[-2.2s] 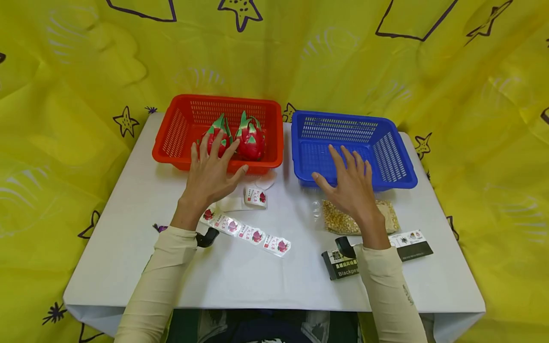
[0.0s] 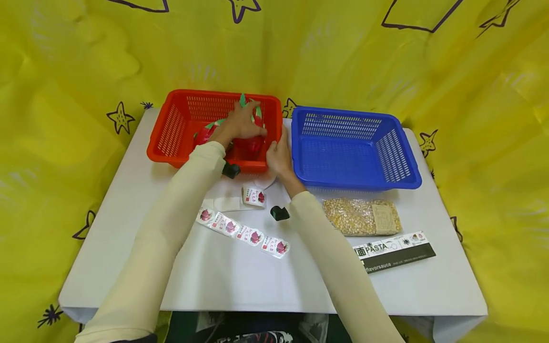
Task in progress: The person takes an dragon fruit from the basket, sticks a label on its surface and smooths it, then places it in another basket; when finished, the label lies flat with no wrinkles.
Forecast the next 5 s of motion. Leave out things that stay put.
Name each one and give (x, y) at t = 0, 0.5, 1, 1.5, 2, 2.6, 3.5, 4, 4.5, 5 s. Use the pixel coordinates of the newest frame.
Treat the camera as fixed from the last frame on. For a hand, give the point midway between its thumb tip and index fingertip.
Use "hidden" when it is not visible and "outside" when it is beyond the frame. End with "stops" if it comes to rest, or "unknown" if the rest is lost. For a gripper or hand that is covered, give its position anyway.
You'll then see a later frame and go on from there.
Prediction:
red dragon fruit with green leaves: (249, 136) (226, 166) (215, 225) (229, 209) (237, 204) stops
white dragon fruit sticker label: (251, 235) (251, 235) (251, 235) (252, 228) (252, 222) (250, 210) (247, 209) stops
left hand: (266, 116) (241, 147) (227, 209) (239, 200) (246, 193) (243, 185) (247, 190) (249, 199) (250, 192) (247, 191)
right hand: (283, 131) (282, 130) (252, 189) (250, 222) (257, 213) (262, 193) (252, 205) stops

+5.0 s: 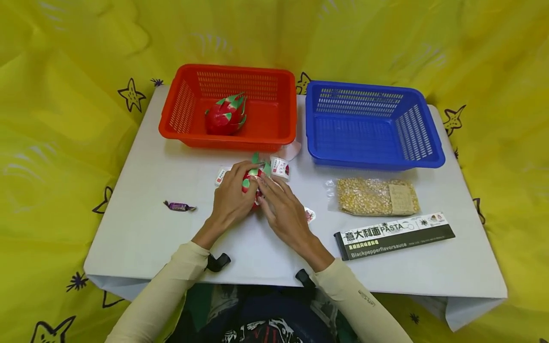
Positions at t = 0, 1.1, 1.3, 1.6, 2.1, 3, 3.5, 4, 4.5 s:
red dragon fruit with green leaves: (253, 184) (251, 184) (252, 185) (254, 185) (252, 182) (242, 180) (239, 182) (242, 191) (318, 168)
left hand: (260, 172) (260, 174) (261, 173) (259, 174) (258, 170) (228, 156) (223, 159) (227, 150) (292, 128)
right hand: (262, 189) (263, 187) (263, 187) (263, 185) (263, 185) (244, 178) (235, 181) (240, 192) (316, 171)

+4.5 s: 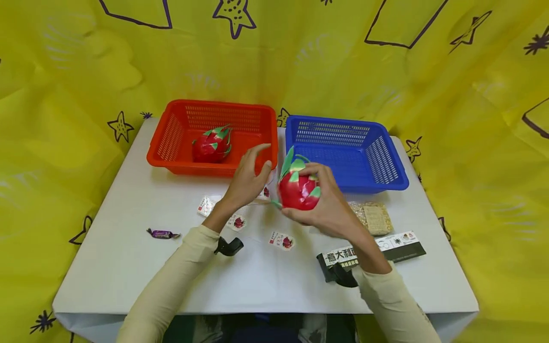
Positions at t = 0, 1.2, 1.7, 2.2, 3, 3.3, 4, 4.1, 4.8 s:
red dragon fruit with green leaves: (298, 187) (310, 157) (311, 156) (307, 156) (309, 155) (308, 155) (317, 156) stops
left hand: (275, 153) (303, 155) (305, 155) (305, 155) (305, 156) (304, 154) (295, 176) (280, 171) (227, 151)
right hand: (297, 190) (313, 160) (314, 159) (311, 158) (311, 158) (310, 157) (319, 149) stops

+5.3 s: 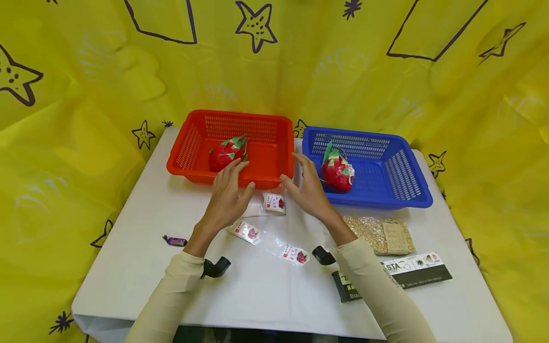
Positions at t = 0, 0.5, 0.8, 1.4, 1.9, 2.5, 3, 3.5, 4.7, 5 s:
red dragon fruit with green leaves: (228, 155) (228, 155) (230, 154) (231, 156) (233, 145) (239, 215) (245, 231) (248, 225) (245, 227) (244, 227)
white dragon fruit sticker label: (296, 255) (296, 255) (296, 255) (296, 255) (296, 255) (296, 255) (296, 255) (296, 255) (295, 240) (301, 211)
strip of label backing paper: (262, 239) (262, 239) (262, 239) (262, 239) (262, 239) (262, 239) (262, 239) (262, 239) (270, 232) (295, 234)
left hand: (254, 174) (243, 150) (245, 143) (249, 155) (250, 135) (251, 201) (259, 221) (264, 210) (253, 225) (253, 225)
right hand: (293, 164) (289, 147) (294, 149) (295, 150) (296, 150) (296, 148) (294, 151) (289, 218) (300, 233) (316, 207)

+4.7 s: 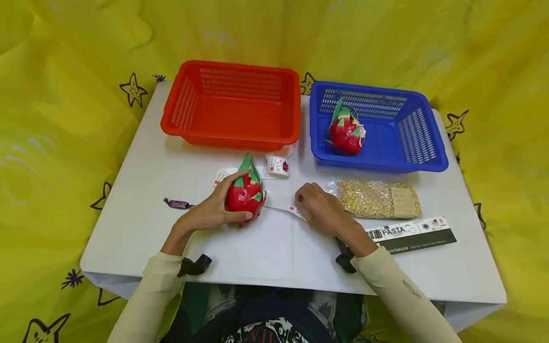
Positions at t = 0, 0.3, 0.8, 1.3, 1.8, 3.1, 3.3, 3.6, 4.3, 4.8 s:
white dragon fruit sticker label: (298, 211) (304, 181) (227, 206) (223, 199) (228, 200) (232, 198) (232, 202) (232, 198) (235, 195) (237, 201)
strip of label backing paper: (271, 201) (297, 203) stops
left hand: (253, 194) (253, 194) (231, 184) (243, 194) (244, 184) (246, 182) (245, 186) (246, 189) (251, 184) (247, 182)
right hand: (302, 202) (321, 176) (246, 195) (245, 187) (248, 182) (242, 190) (243, 183) (245, 182) (245, 194) (244, 189)

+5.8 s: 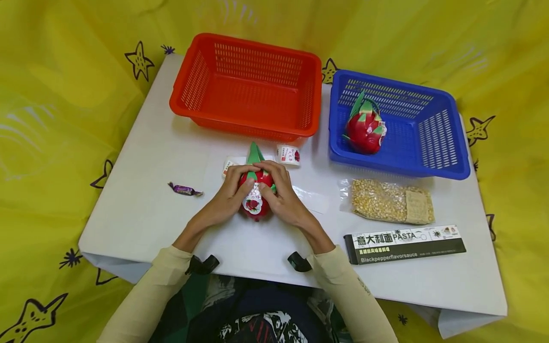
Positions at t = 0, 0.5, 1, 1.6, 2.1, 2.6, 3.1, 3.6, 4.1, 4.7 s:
red dragon fruit with green leaves: (256, 190) (257, 191) (259, 192) (257, 192) (259, 192) (258, 191) (257, 190) (261, 192) (357, 183) (434, 138)
white dragon fruit sticker label: (252, 198) (255, 200) (255, 201) (253, 198) (253, 199) (253, 197) (252, 195) (262, 197) (364, 193) (443, 142)
left hand: (260, 176) (261, 178) (263, 179) (259, 176) (257, 179) (258, 181) (260, 175) (249, 150) (335, 134) (356, 122)
right hand: (262, 175) (261, 176) (261, 177) (263, 174) (259, 184) (258, 186) (252, 187) (257, 186) (357, 177) (441, 125)

